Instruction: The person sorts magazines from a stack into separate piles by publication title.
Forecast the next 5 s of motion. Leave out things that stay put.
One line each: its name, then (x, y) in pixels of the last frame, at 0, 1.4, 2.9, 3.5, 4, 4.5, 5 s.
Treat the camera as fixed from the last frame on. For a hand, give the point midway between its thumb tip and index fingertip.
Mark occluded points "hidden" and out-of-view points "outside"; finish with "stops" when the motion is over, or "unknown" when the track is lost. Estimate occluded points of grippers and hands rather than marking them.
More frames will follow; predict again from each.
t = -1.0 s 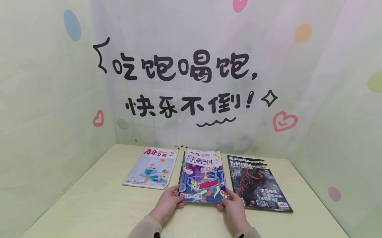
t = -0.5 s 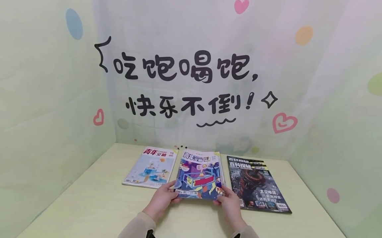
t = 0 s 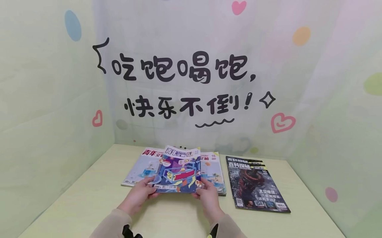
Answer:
purple illustrated magazine: (179, 169) (151, 170) stops
left hand: (150, 182) (119, 181) (163, 178) (177, 182) stops
right hand: (193, 183) (160, 184) (195, 183) (218, 182) (217, 185) stops

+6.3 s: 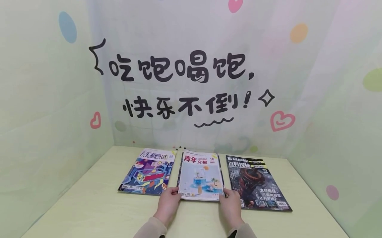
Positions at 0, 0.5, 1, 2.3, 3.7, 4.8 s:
white magazine with red title: (201, 175) (200, 177) (200, 177) (201, 179) (191, 173) (154, 171)
left hand: (174, 190) (173, 191) (173, 190) (174, 190) (163, 185) (125, 184)
right hand: (216, 191) (216, 191) (217, 191) (215, 194) (205, 187) (168, 182)

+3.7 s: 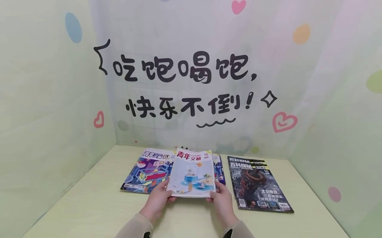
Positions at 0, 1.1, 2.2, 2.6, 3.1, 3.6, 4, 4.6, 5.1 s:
white magazine with red title: (193, 173) (157, 171) (150, 174) stops
purple illustrated magazine: (218, 171) (218, 171) (218, 171) (218, 171) (218, 171) (218, 171) (200, 172) (205, 170) (206, 169)
left hand: (165, 185) (128, 183) (118, 186) (117, 183) (144, 179) (170, 181) (177, 181) stops
right hand: (206, 187) (170, 182) (160, 190) (160, 192) (176, 188) (201, 184) (215, 183) (217, 187) (217, 187)

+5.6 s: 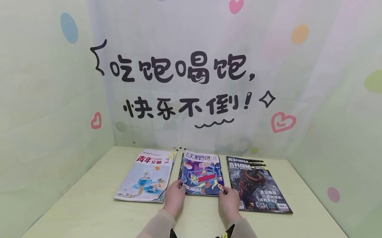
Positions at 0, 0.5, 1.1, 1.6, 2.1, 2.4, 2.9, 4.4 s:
left hand: (176, 182) (174, 187) (172, 192) (172, 192) (173, 193) (173, 193) (173, 192) (170, 186)

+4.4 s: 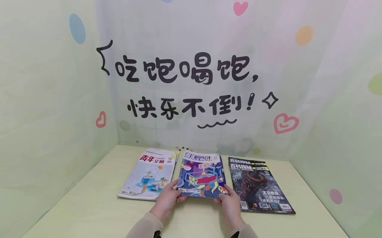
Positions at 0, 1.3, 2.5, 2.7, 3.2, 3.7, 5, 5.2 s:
purple illustrated magazine: (200, 174) (160, 172) (148, 178) stops
left hand: (173, 185) (130, 184) (114, 189) (114, 190) (127, 181) (163, 182) (179, 185) (179, 186)
right hand: (216, 190) (174, 186) (156, 197) (157, 198) (168, 195) (189, 189) (218, 187) (218, 187)

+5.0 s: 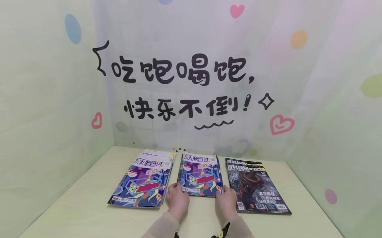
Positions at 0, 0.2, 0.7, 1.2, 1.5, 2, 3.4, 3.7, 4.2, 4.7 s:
left hand: (176, 186) (176, 187) (175, 187) (175, 187) (175, 189) (172, 191) stops
right hand: (215, 188) (215, 188) (215, 189) (215, 189) (215, 190) (214, 194) stops

